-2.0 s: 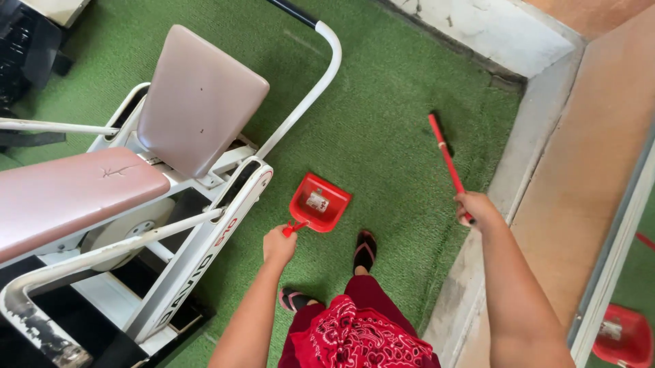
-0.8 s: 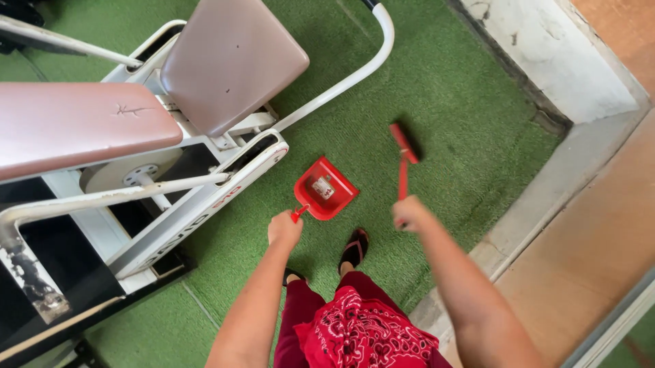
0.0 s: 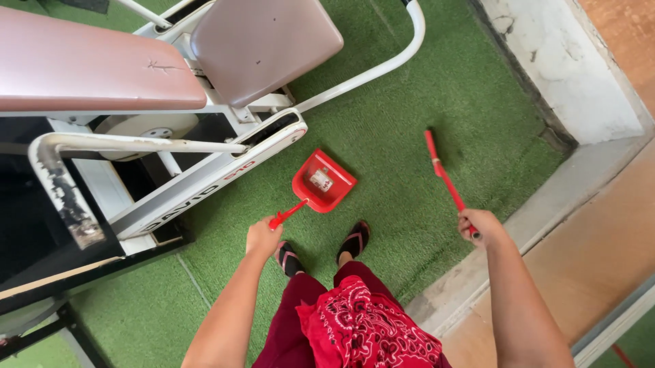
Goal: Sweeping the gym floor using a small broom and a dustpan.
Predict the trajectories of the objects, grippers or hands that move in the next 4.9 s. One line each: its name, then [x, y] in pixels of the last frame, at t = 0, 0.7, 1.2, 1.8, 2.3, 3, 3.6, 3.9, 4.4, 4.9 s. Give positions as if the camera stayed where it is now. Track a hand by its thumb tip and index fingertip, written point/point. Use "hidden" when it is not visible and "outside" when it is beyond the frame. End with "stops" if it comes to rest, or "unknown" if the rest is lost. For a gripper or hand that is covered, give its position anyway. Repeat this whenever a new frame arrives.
red long-handled dustpan: [322, 182] [263, 211] [218, 218] [213, 220] [267, 210] [369, 196] [434, 177] [439, 177] [447, 173] [435, 173]
small red broom: [443, 176] [287, 231] [328, 184] [251, 232] [318, 232] [414, 212] [538, 184] [484, 191] [529, 197] [442, 187]
left hand: [280, 224]/[275, 216] [231, 239]/[233, 240] [202, 243]/[199, 245] [200, 244]/[200, 243] [238, 231]/[238, 226] [336, 212]/[334, 201] [399, 205]/[388, 185] [404, 205]/[399, 187] [430, 194]/[415, 179] [414, 190]/[406, 178]
right hand: [457, 215]/[459, 216] [322, 272]/[319, 267] [332, 222]/[333, 223] [287, 277]/[285, 271] [330, 272]/[332, 279] [417, 259]/[416, 266] [526, 231]/[524, 233] [453, 241]/[452, 240] [542, 266]/[537, 258] [454, 247]/[447, 236]

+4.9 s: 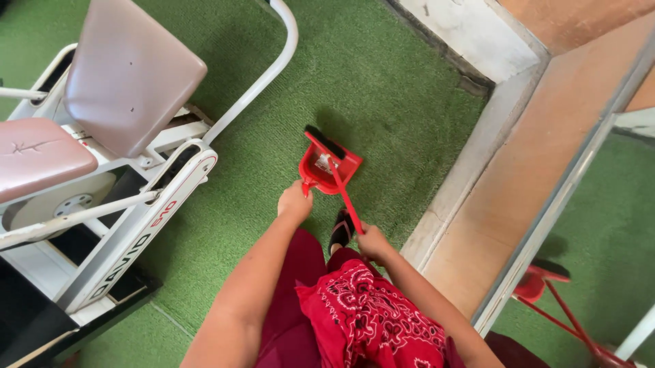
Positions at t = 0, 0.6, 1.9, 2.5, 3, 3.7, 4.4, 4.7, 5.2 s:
red long-handled dustpan: [326, 168] [275, 141] [239, 114] [268, 93] [296, 71] [294, 66] [277, 84] [250, 127] [243, 134]
small red broom: [338, 179] [404, 121] [281, 142] [359, 42] [332, 67] [365, 8] [364, 24] [340, 57] [267, 131]
left hand: [309, 191]/[301, 181] [243, 167]/[239, 157] [231, 135]/[219, 125] [242, 119]/[242, 121] [292, 92]/[288, 98] [288, 87]/[285, 93] [257, 131]/[258, 133] [244, 158]/[242, 162] [233, 154]/[237, 159]
right hand: [361, 234]/[357, 224] [410, 160]/[413, 162] [292, 189]/[295, 181] [390, 77]/[391, 74] [361, 116]/[355, 115] [379, 56]/[379, 53] [412, 42]/[410, 38] [353, 101]/[355, 102] [318, 164]/[313, 158]

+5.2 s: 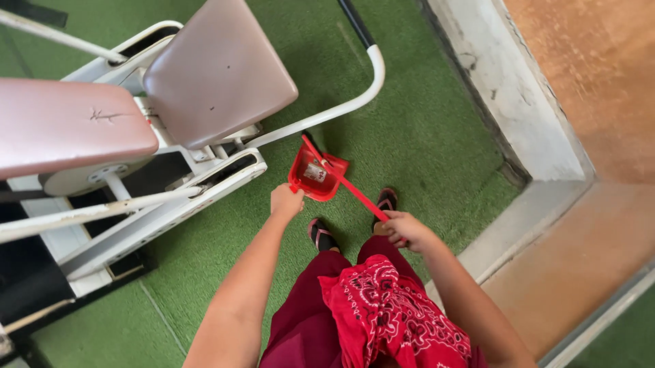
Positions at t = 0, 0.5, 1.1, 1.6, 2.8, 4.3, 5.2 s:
red long-handled dustpan: [316, 174] [371, 163] [440, 163] [444, 159] [425, 151] [427, 91] [447, 8]
small red broom: [343, 181] [427, 176] [541, 146] [475, 170] [500, 121] [475, 60] outside
left hand: [302, 190]/[301, 194] [343, 187]/[343, 185] [426, 186]/[409, 178] [434, 183]/[422, 176] [396, 182]/[389, 174] [416, 116]/[407, 114] [443, 33]/[428, 32]
right hand: [384, 229]/[378, 220] [447, 223]/[447, 221] [542, 186]/[545, 186] [503, 213]/[489, 199] [541, 157]/[529, 147] [511, 82]/[519, 80] outside

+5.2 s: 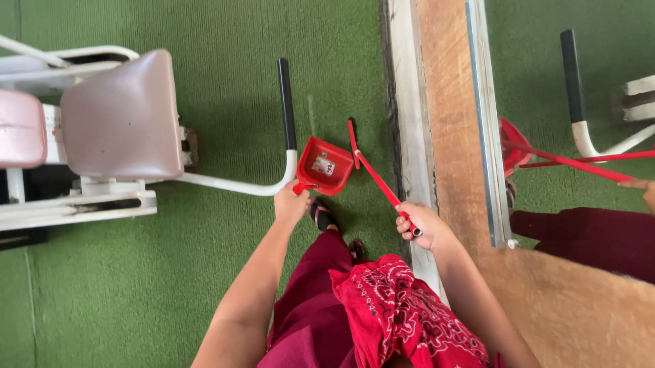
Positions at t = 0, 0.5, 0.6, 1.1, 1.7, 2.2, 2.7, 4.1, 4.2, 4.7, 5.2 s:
red long-handled dustpan: [324, 167] [317, 128] [318, 123] [318, 106] [316, 103] [313, 107] [309, 113] [296, 4] [294, 2] outside outside
small red broom: [372, 174] [365, 123] [365, 113] [383, 34] [334, 111] [373, 40] [338, 113] outside outside outside outside
left hand: [306, 189]/[301, 178] [303, 154]/[301, 144] [305, 151]/[302, 141] [312, 138]/[303, 134] [315, 131]/[304, 128] [314, 138]/[304, 134] [306, 136]/[297, 134] [303, 29]/[292, 33] [301, 24]/[291, 29] [291, 2]/[281, 6] outside
right hand: [399, 205]/[404, 208] [386, 153]/[390, 155] [388, 143]/[392, 145] [411, 47]/[414, 51] [373, 136]/[366, 129] [400, 82]/[397, 79] [388, 129]/[378, 125] [370, 4]/[367, 4] [365, 30]/[357, 30] outside [339, 14]/[332, 12]

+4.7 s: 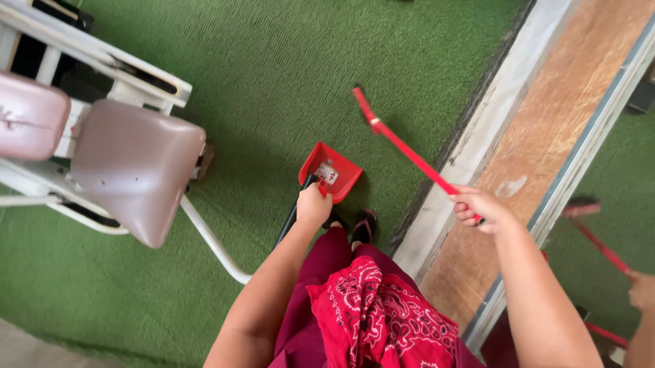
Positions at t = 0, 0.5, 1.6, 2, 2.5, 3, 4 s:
red long-handled dustpan: [330, 172] [333, 159] [315, 101] [319, 105] [317, 100] [302, 94] [248, 124]
small red broom: [404, 149] [368, 161] [374, 8] [368, 9] [359, 55] [376, 12] [317, 75]
left hand: [328, 191]/[320, 182] [330, 173]/[323, 168] [328, 123]/[316, 126] [328, 125]/[317, 131] [323, 115]/[312, 120] [307, 111]/[297, 113] [252, 150]/[246, 146]
right hand: [452, 198]/[444, 186] [369, 215]/[365, 205] [426, 18]/[424, 17] [396, 50]/[396, 46] [430, 40]/[415, 42] [403, 46]/[402, 45] [341, 114]/[341, 109]

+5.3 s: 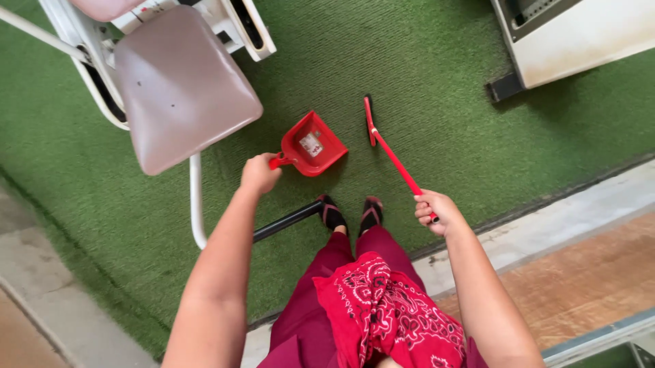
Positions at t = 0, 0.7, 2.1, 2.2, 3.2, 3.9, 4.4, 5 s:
red long-handled dustpan: [312, 145] [312, 160] [315, 160] [324, 154] [406, 93] [413, 77] [403, 70] [408, 71]
small red broom: [390, 153] [398, 191] [367, 179] [381, 173] [423, 117] [438, 102] [487, 99] [431, 112]
left hand: [278, 171]/[276, 158] [287, 170]/[296, 161] [290, 155]/[290, 145] [295, 150]/[294, 141] [387, 112]/[378, 107] [394, 89]/[385, 83] [383, 75]/[375, 68] [389, 67]/[388, 63]
right hand: [418, 201]/[417, 194] [376, 224]/[380, 227] [377, 231]/[380, 232] [394, 229]/[394, 227] [441, 174]/[435, 162] [437, 156]/[432, 145] [477, 154]/[482, 146] [428, 169]/[426, 160]

